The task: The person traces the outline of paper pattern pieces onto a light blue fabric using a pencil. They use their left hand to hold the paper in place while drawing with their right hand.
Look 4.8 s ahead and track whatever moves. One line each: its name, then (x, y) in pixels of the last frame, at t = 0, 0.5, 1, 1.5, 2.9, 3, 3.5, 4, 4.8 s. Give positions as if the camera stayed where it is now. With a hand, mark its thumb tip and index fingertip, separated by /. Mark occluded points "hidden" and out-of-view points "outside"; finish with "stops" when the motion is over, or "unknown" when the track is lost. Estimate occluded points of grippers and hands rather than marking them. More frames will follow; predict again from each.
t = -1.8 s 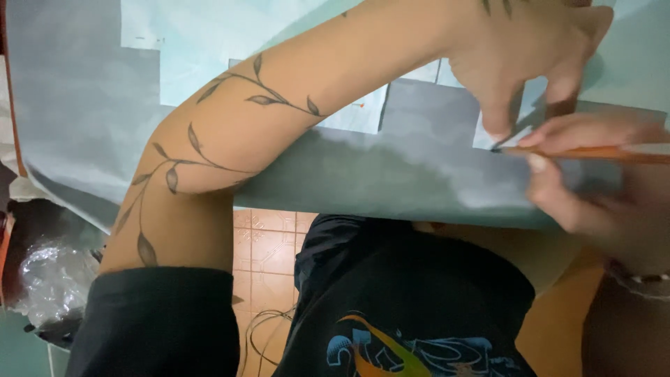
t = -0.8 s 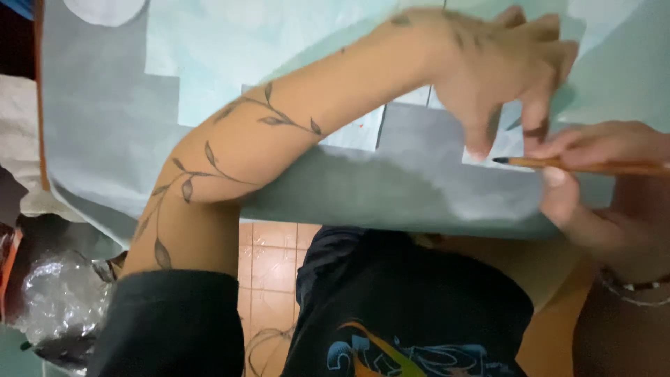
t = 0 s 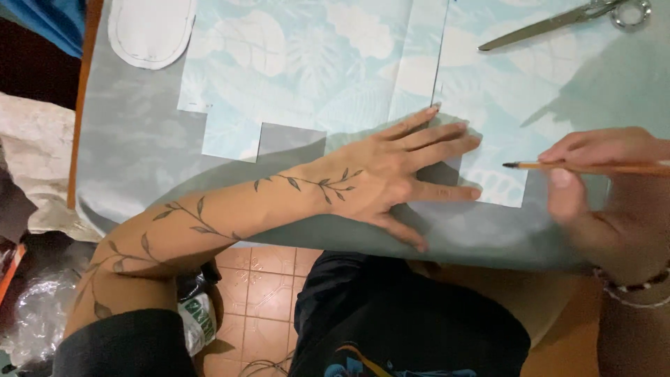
orange pen: (595, 168) (539, 150) (532, 165) (534, 181) (555, 169) (540, 152) (523, 152) (512, 154) (486, 149)
left hand: (428, 254)/(481, 192) (415, 264)/(478, 194) (409, 268)/(476, 196) (389, 280)/(481, 196) (444, 113)/(458, 127) (449, 112)/(467, 135) (419, 137)/(457, 137) (402, 165)/(455, 140) (388, 208)/(465, 140)
right hand: (557, 167)/(570, 159) (493, 154)/(500, 148) (490, 170)/(495, 167) (486, 188)/(477, 195) (511, 169)/(537, 160) (500, 157)/(530, 136) (488, 152)/(493, 155) (489, 157)/(488, 158) (464, 159)/(469, 155)

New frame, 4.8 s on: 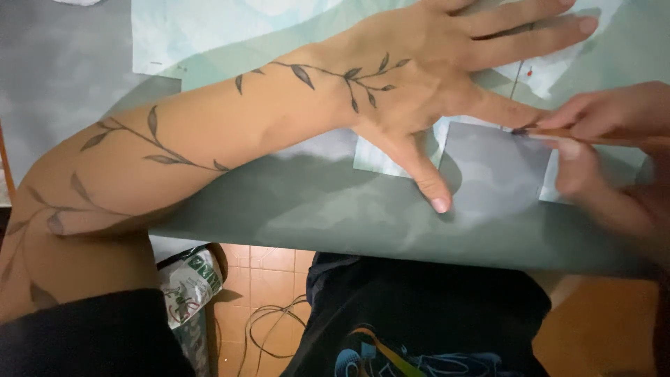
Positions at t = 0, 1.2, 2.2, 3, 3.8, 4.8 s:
orange pen: (602, 137) (583, 133) (556, 131) (530, 113) (528, 128) (519, 165)
left hand: (450, 222)/(572, 123) (448, 221)/(564, 128) (445, 232)/(530, 110) (427, 142)/(409, 124) (427, 144)/(418, 135) (424, 157)/(410, 130)
right hand: (560, 148)/(567, 142) (604, 194)/(546, 146) (545, 190)/(513, 133) (486, 133)/(491, 122) (487, 147)/(487, 141) (483, 183)/(478, 179)

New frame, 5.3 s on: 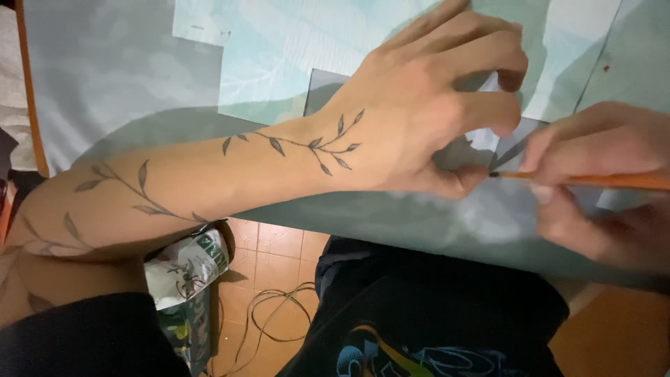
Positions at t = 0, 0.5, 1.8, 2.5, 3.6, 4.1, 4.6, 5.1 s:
orange pen: (590, 180) hidden (499, 106) (500, 144) (505, 165) (510, 163) (537, 178) (558, 184)
left hand: (482, 160)/(485, 127) (358, 262)/(454, 121) (312, 276)/(429, 161) (318, 259)/(404, 182) (415, 163)/(442, 152) (414, 156)/(447, 156) (413, 149)/(458, 159) (425, 145)/(487, 159)

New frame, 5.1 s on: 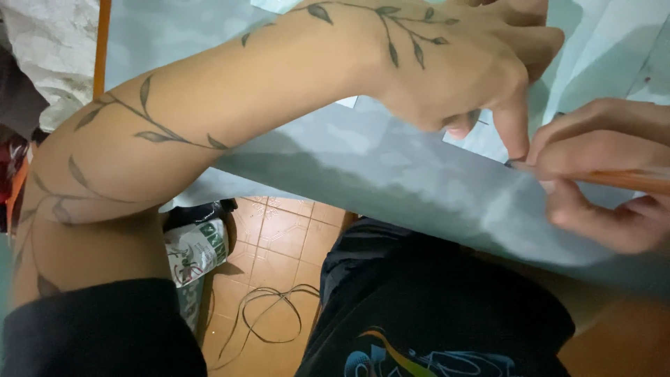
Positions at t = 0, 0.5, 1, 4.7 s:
orange pen: (597, 176) (606, 180) (553, 114) (344, 48)
left hand: (472, 130)/(533, 147) (480, 111)/(560, 132) unknown
right hand: (547, 176)/(536, 174) (562, 184)/(551, 185) (532, 126)/(528, 110) (324, 61)/(301, 61)

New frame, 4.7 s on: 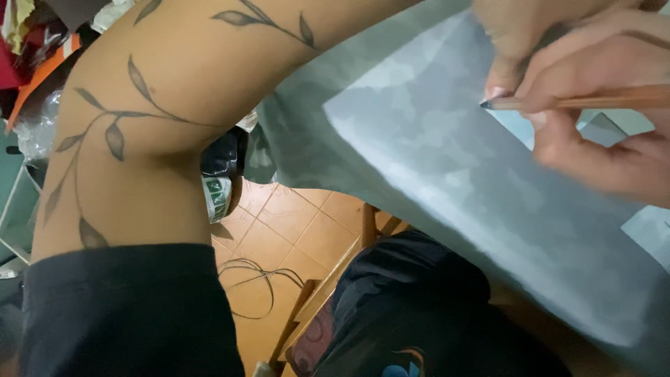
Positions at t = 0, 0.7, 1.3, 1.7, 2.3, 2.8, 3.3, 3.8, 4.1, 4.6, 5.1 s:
orange pen: (584, 103) (661, 132) (644, 168) (658, 150) outside outside outside outside outside outside outside
right hand: (536, 102)/(522, 95) (664, 152)/(656, 140) (593, 173)/(591, 172) (602, 156)/(600, 157) (645, 124)/(641, 125) (650, 122)/(647, 131) (669, 143)/(663, 153) outside/(669, 162) outside outside outside

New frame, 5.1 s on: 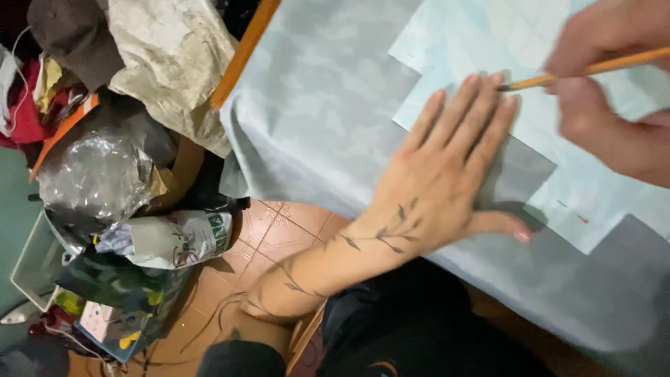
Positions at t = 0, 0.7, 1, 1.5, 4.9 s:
orange pen: (588, 69) (483, 35) (473, 53) (461, 65) outside
left hand: (535, 243)/(512, 96) (531, 224)/(509, 98) (537, 225)/(516, 96) (529, 219)/(511, 111) (550, 197)/(485, 53)
right hand: (562, 76)/(557, 88) (461, 45)/(464, 58) (452, 62)/(456, 74) (437, 82)/(438, 87) (527, 20)/(502, 13)

